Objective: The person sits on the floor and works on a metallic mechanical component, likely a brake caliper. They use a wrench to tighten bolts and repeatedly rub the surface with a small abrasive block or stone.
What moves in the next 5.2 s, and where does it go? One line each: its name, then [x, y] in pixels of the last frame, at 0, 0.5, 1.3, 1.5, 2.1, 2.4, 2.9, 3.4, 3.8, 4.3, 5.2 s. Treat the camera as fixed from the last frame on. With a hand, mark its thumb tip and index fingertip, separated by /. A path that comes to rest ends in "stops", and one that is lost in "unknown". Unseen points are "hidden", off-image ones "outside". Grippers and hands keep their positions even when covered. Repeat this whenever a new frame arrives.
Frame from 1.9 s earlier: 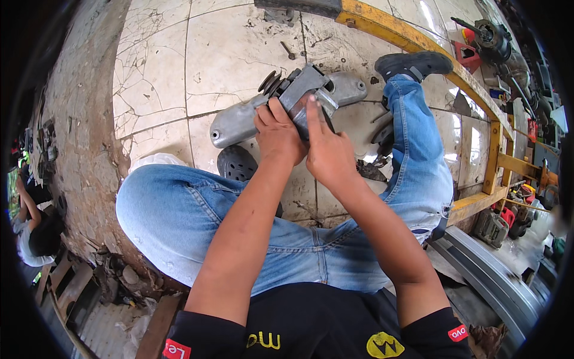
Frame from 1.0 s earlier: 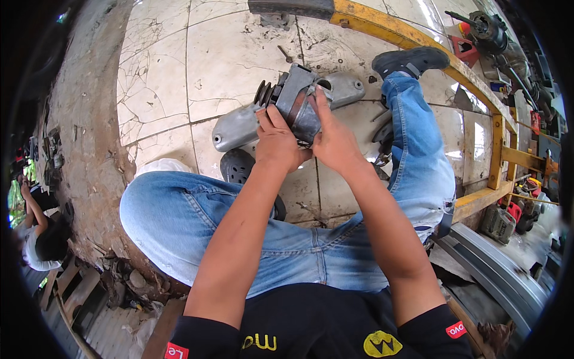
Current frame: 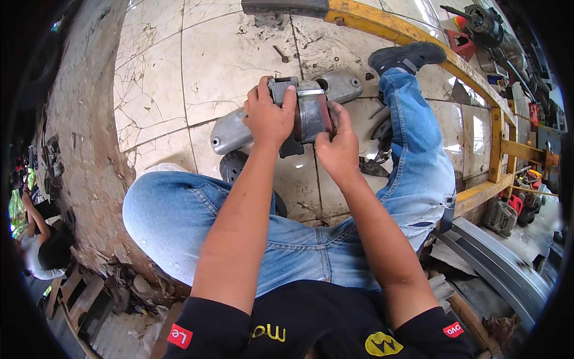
folded reddish-brown sandpaper: [326, 115] [324, 107] [322, 115] [321, 110] [320, 101] [320, 99] [323, 109] [322, 100] [322, 99] [323, 103] [322, 98]
right hand: [324, 133]/[329, 104] [322, 140]/[318, 106] [318, 141]/[315, 109] [318, 137]/[314, 106] [315, 131]/[314, 100] [316, 130]/[313, 97] [317, 134]/[315, 103] [316, 129]/[314, 98] [316, 128]/[314, 97] [318, 128]/[315, 99] [327, 123]/[323, 88]

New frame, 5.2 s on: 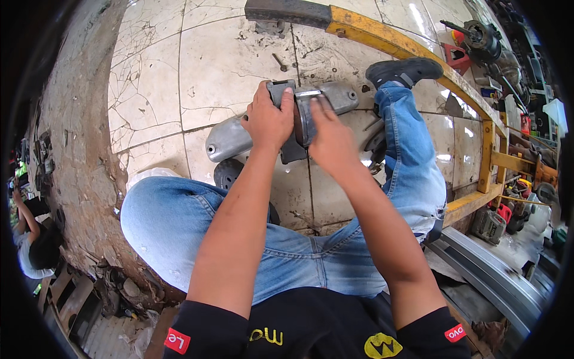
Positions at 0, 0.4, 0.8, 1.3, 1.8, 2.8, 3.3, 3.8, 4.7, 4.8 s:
folded reddish-brown sandpaper: [320, 109] [332, 120] [306, 117] [307, 114] [311, 128] [324, 114] [339, 116] [333, 109] [310, 98] [309, 98]
right hand: [324, 135]/[321, 99] [334, 139]/[339, 110] [309, 136]/[317, 99] [314, 133]/[318, 97] [314, 142]/[320, 104] [329, 127]/[328, 101] [348, 131]/[337, 111] [337, 118]/[336, 108] [311, 112]/[314, 105] [308, 110]/[311, 103]

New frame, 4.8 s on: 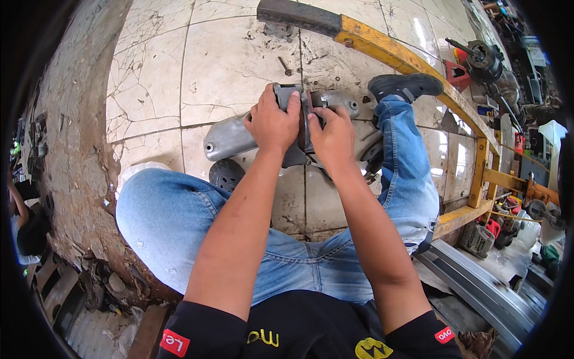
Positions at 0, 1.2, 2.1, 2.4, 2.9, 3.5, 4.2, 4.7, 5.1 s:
folded reddish-brown sandpaper: [313, 105] [315, 115] [313, 103] [313, 104] [314, 117] [313, 109] [323, 107] [324, 126] [329, 120]
right hand: [312, 117]/[315, 110] [322, 143]/[312, 115] [316, 139]/[313, 108] [316, 137]/[313, 108] [315, 143]/[312, 115] [313, 142]/[313, 113] [321, 138]/[322, 110] [320, 160]/[318, 129] [326, 156]/[324, 123]

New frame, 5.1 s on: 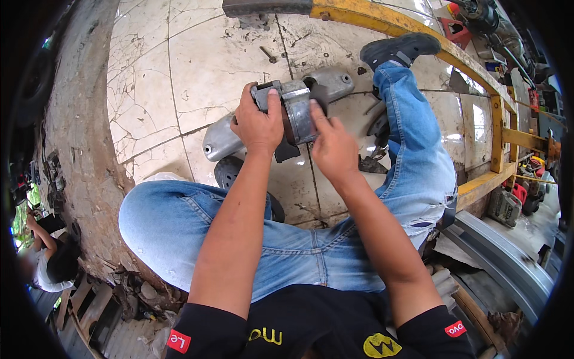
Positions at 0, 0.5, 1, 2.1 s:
folded reddish-brown sandpaper: [318, 99] [353, 118] [327, 126] [327, 126]
wire brush: [376, 116] [376, 116] [371, 126] [354, 124]
left hand: [274, 92]/[254, 85] [270, 84]/[250, 81] [265, 84]/[246, 82] [272, 87]/[252, 84]
right hand: [323, 137]/[314, 104] [353, 128]/[361, 109] [351, 141]/[359, 137] [338, 130]/[346, 137]

